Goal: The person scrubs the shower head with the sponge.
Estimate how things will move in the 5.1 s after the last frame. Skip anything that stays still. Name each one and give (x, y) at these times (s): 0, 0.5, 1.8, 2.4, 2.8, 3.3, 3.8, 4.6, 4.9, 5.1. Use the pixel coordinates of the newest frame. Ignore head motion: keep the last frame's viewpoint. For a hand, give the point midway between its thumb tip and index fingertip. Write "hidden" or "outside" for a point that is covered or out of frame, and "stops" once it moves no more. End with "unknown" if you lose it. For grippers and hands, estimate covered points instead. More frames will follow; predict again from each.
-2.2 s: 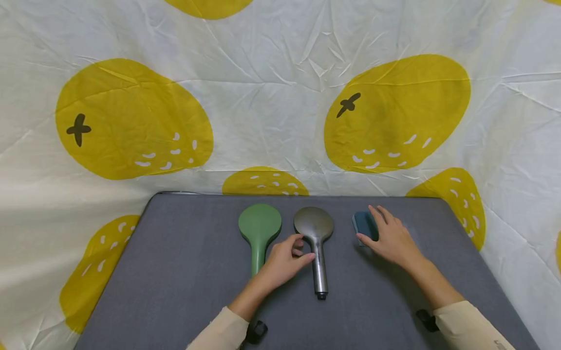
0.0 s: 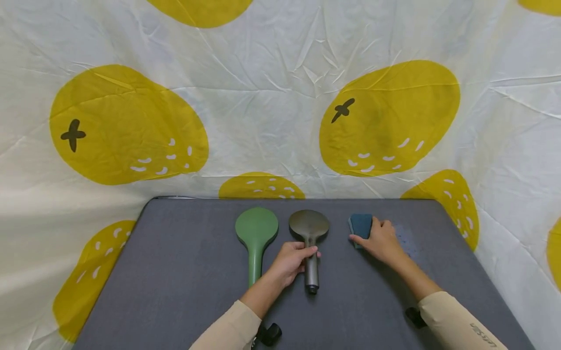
silver shower head: (309, 235) (310, 234) (294, 215) (291, 214) (291, 213) (292, 214) (295, 193) (295, 222) (299, 218) (303, 219)
blue sponge: (361, 227) (362, 228) (356, 223) (354, 208) (349, 198) (326, 199) (299, 221) (292, 199) (302, 173) (308, 166)
left hand: (323, 249) (322, 248) (306, 238) (301, 239) (300, 239) (303, 240) (305, 238) (308, 240) (310, 244) (311, 245)
right hand: (370, 228) (370, 231) (367, 224) (364, 209) (358, 200) (334, 205) (306, 230) (298, 209) (307, 180) (312, 173)

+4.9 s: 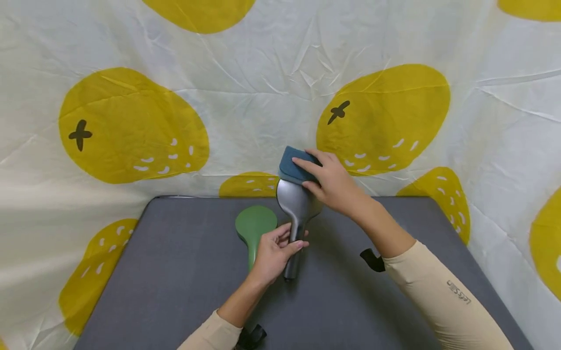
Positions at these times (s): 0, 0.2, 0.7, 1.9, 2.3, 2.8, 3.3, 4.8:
silver shower head: (298, 210) (301, 211) (295, 215) (292, 202) (290, 201) (281, 184) (282, 196) (281, 198)
blue sponge: (300, 166) (305, 159) (293, 190) (315, 163) (316, 173) (295, 208) (307, 179) (307, 176)
left hand: (309, 234) (310, 235) (306, 233) (301, 226) (301, 226) (294, 218) (297, 219) (292, 223)
right hand: (304, 173) (309, 166) (297, 199) (320, 169) (321, 180) (301, 218) (312, 188) (314, 184)

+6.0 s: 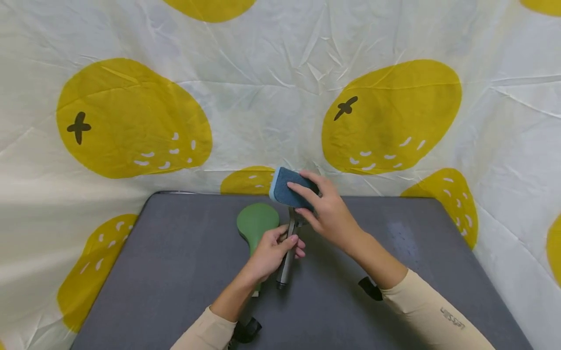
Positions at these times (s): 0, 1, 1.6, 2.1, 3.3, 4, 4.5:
silver shower head: (293, 215) (297, 215) (293, 223) (293, 187) (284, 203) (287, 206) (282, 204)
blue sponge: (293, 189) (305, 169) (296, 201) (294, 210) (306, 201) (317, 175) (308, 191)
left hand: (306, 235) (306, 236) (303, 232) (304, 231) (301, 226) (298, 228) (295, 225)
right hand: (299, 200) (309, 178) (300, 212) (302, 219) (313, 212) (323, 185) (317, 202)

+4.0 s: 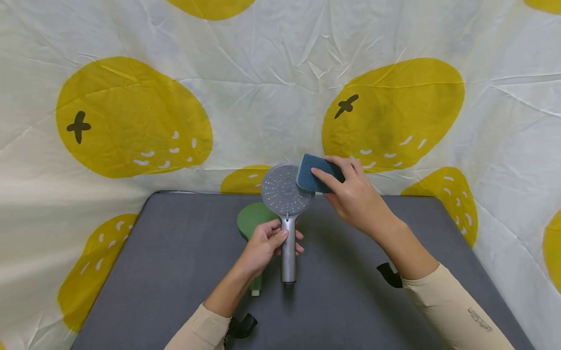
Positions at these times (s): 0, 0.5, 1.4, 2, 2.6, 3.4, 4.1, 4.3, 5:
silver shower head: (288, 206) (283, 204) (287, 205) (273, 197) (282, 203) (287, 204) (292, 205) (291, 207) (310, 192)
blue sponge: (318, 175) (309, 190) (313, 175) (307, 198) (319, 187) (320, 180) (331, 184) (325, 185) (296, 210)
left hand: (299, 228) (296, 225) (299, 228) (290, 218) (289, 224) (279, 220) (280, 219) (281, 219) (286, 223)
right hand: (324, 185) (318, 202) (323, 182) (318, 202) (328, 193) (327, 189) (339, 193) (327, 196) (300, 221)

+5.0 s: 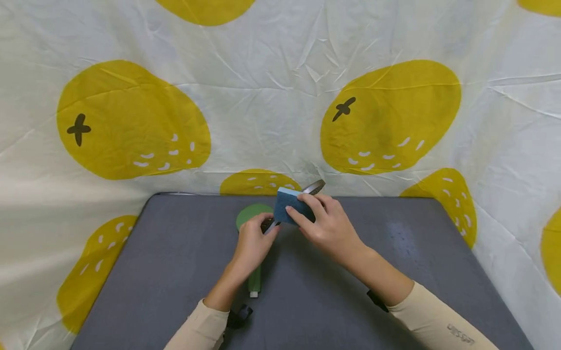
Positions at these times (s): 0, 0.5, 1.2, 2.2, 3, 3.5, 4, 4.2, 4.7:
silver shower head: (308, 191) (281, 217) (308, 188) (282, 200) (268, 206) (270, 210) (279, 206) (282, 203) (280, 200)
blue sponge: (294, 207) (304, 200) (297, 206) (316, 211) (331, 213) (331, 214) (326, 213) (318, 210) (304, 219)
left hand: (284, 221) (287, 222) (286, 223) (284, 220) (272, 207) (266, 203) (273, 201) (276, 197) (273, 193)
right hand: (298, 218) (310, 211) (302, 215) (322, 224) (337, 224) (337, 225) (332, 224) (322, 221) (311, 231)

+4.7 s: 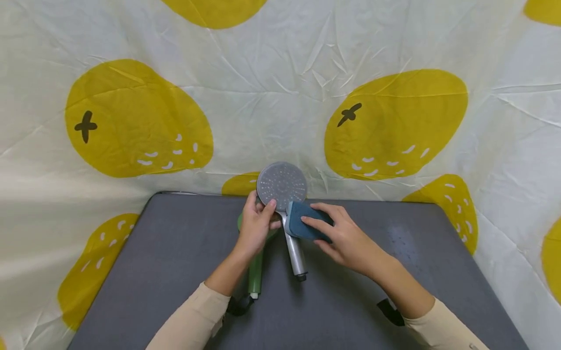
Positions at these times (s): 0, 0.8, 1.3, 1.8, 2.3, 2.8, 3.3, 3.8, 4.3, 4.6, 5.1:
silver shower head: (283, 202) (277, 195) (279, 192) (279, 192) (280, 193) (278, 191) (277, 192) (274, 192) (278, 193) (278, 191) (281, 196)
blue sponge: (308, 222) (300, 253) (297, 221) (295, 258) (296, 222) (297, 229) (294, 228) (295, 238) (306, 224) (301, 214) (299, 234)
left hand: (277, 195) (270, 185) (271, 182) (270, 181) (272, 186) (270, 184) (271, 183) (266, 183) (270, 185) (271, 183) (279, 186)
right hand: (314, 233) (311, 263) (304, 233) (303, 267) (300, 235) (303, 241) (299, 241) (302, 250) (313, 234) (308, 223) (307, 244)

